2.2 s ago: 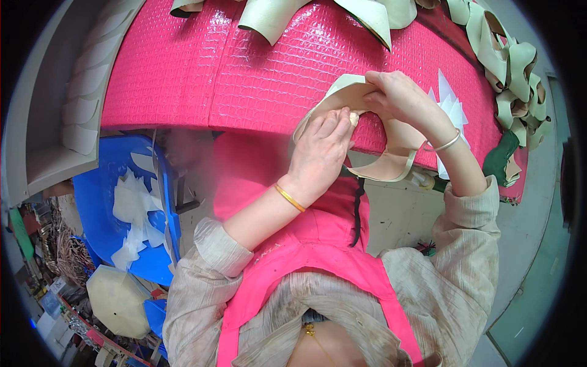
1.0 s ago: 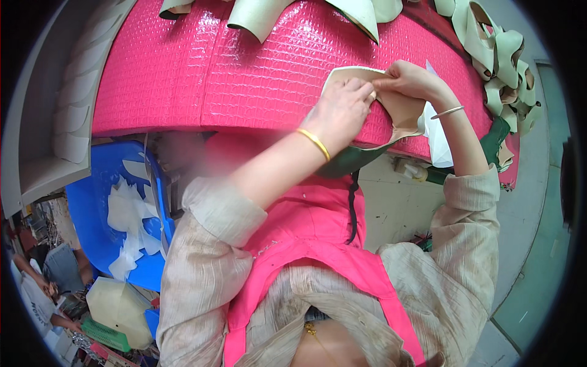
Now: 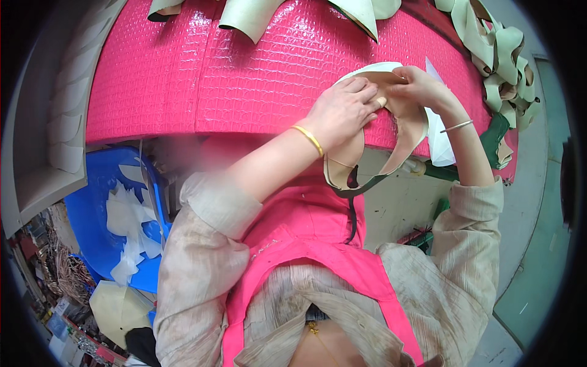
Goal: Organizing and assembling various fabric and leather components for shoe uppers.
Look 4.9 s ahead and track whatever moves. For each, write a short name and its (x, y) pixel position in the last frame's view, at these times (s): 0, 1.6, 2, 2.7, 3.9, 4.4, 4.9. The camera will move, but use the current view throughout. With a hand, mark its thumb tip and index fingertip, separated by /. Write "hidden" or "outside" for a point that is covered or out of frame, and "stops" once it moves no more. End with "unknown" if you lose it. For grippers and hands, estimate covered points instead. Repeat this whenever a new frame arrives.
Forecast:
green shoe upper with beige lining: (393, 115) (360, 144) (351, 140) (364, 117) (367, 109) (368, 120) (365, 115)
left hand: (375, 119)/(380, 99) (387, 99)/(383, 92) (381, 96)/(377, 85) (335, 143)/(344, 116) (360, 136)/(365, 119) stops
right hand: (389, 95)/(389, 88) (397, 140)/(396, 133) (381, 132)/(383, 129) (368, 97)/(373, 92) (398, 118)/(409, 89) (397, 156)/(384, 128) (381, 158)/(378, 127)

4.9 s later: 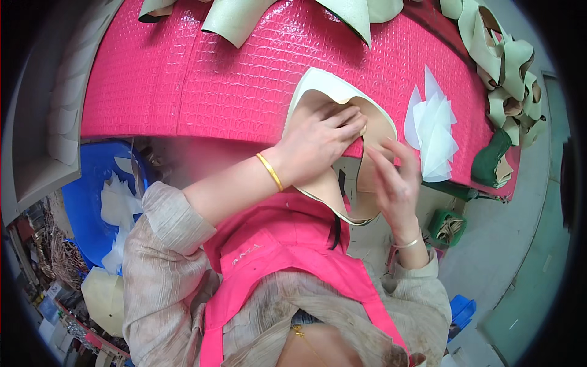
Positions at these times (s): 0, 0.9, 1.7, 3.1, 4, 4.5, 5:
green shoe upper with beige lining: (353, 124) (349, 114) (308, 89) (394, 113) (382, 128) (419, 117) (481, 158)
left hand: (345, 144)/(357, 126) (323, 90)/(325, 83) (279, 52)/(302, 58) (354, 147)/(351, 140) (363, 159)/(366, 158) (380, 201)/(387, 177) (373, 186)/(378, 179)
right hand: (368, 170)/(367, 138) (348, 174)/(351, 132) (315, 108)/(332, 118) (429, 76)/(417, 75) (411, 100)/(394, 99) (400, 227)/(421, 200) (495, 145)/(500, 147)

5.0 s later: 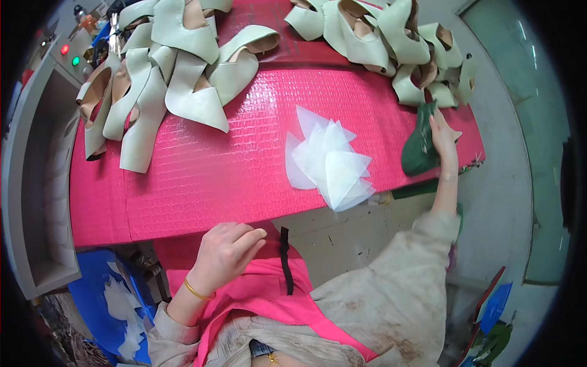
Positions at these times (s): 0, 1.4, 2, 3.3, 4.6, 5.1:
cream leather shoe upper: (96, 106) (96, 113) (92, 32) (143, 166) (150, 228) (196, 226)
left hand: (262, 241)/(262, 233) (119, 127)/(119, 116) (123, 83)/(116, 76) (124, 181)/(144, 124) (120, 247)/(121, 228) (168, 215)/(173, 203)
right hand: (428, 121)/(437, 118) (113, 87)/(103, 89) (97, 10)/(99, 12) (227, 103)/(190, 107) (206, 222)/(200, 216) (227, 239)/(216, 214)

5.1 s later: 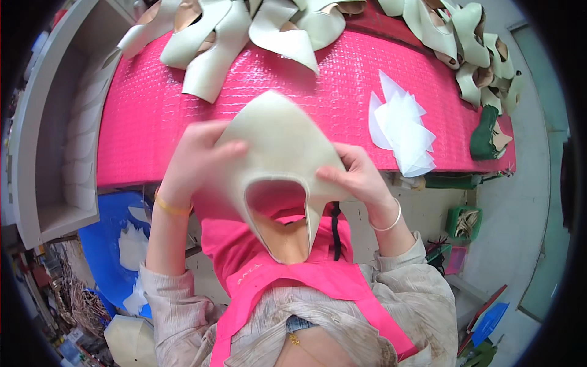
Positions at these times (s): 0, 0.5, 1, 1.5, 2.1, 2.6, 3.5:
cream leather shoe upper: (273, 165) (290, 103) (290, 103) (290, 103) (290, 111) (274, 154) (280, 166)
white triangular toe piece: hidden (413, 147) (413, 147) (477, 189) (397, 119) (311, 143) (270, 139)
left hand: (245, 147)/(250, 137) (387, 103)/(418, 85) (400, 123)/(422, 102) (388, 150)/(423, 107) (267, 63)/(251, 43) (260, 161)/(253, 158) (240, 145)/(232, 138)
right hand: (314, 182)/(299, 156) (428, 139)/(431, 133) (430, 139)/(437, 119) (496, 210)/(495, 211) (389, 124)/(375, 129) (320, 129)/(312, 136) (289, 124)/(297, 134)

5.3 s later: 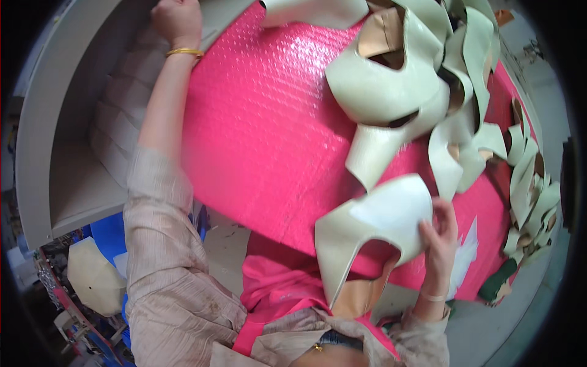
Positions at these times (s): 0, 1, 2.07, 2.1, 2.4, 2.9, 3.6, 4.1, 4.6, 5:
cream leather shoe upper: (367, 234) (381, 277) (449, 280) (449, 280) (465, 285) (480, 289) (428, 226) (417, 243) (411, 257) (395, 256)
white triangular toe piece: (396, 209) (396, 262) hidden hidden hidden hidden (444, 201) (432, 234) (422, 257) (409, 254)
white curved heel stiffener: hidden (437, 286) (465, 317) (465, 317) (473, 327) (488, 310) (401, 311) (402, 286) (386, 305) (371, 307)
left hand: outside (347, 342)/(389, 354) (423, 337)/(442, 316) (422, 338)/(440, 317) (476, 332)/(465, 326) (521, 319)/(505, 309) (376, 285)/(386, 282) (365, 308)/(372, 298) (391, 318)/(406, 278) (372, 319)/(379, 259)
right hand: (421, 223)/(430, 201) (446, 301)/(459, 251) (458, 328)/(485, 306) (457, 329)/(485, 305) (440, 335)/(497, 317) (449, 312)/(501, 295) (443, 321)/(454, 302) (439, 264)/(442, 253) (398, 283)/(417, 272) (418, 277)/(410, 262)

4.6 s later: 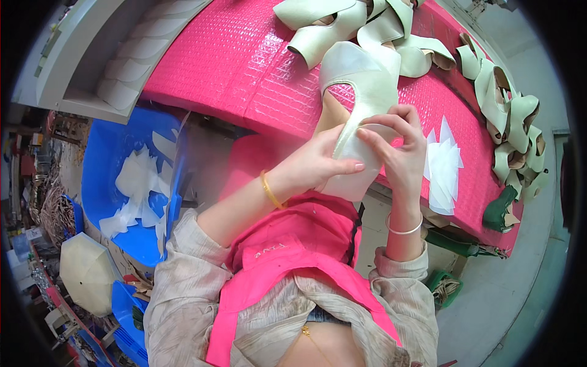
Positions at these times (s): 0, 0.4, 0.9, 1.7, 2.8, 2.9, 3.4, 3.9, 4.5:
cream leather shoe upper: (360, 96) (347, 104) (349, 108) (295, 102) (334, 11) (334, 11) (334, 11) outside (268, 35)
white triangular toe piece: (349, 57) (339, 62) (339, 62) hidden (301, 29) (301, 29) (301, 29) (279, 35) hidden
white curved heel stiffener: (360, 165) (339, 162) (349, 163) (358, 198) (451, 157) (457, 173) (406, 154) (414, 173) (349, 61)
left hand: (365, 165)/(369, 129) (342, 167)/(331, 107) (349, 177)/(342, 123) (271, 48)/(281, 52) (413, 138)/(407, 206) (410, 111)/(432, 165) (390, 199)/(383, 172) outside (300, 81)/(319, 64)
right hand: (362, 135)/(376, 116) (383, 129)/(371, 123) (368, 141)/(378, 113) (394, 248)/(398, 249) (497, 165)/(505, 155) (474, 213)/(484, 188) (404, 164)/(402, 146) (418, 182)/(419, 160) (344, 83)/(379, 40)

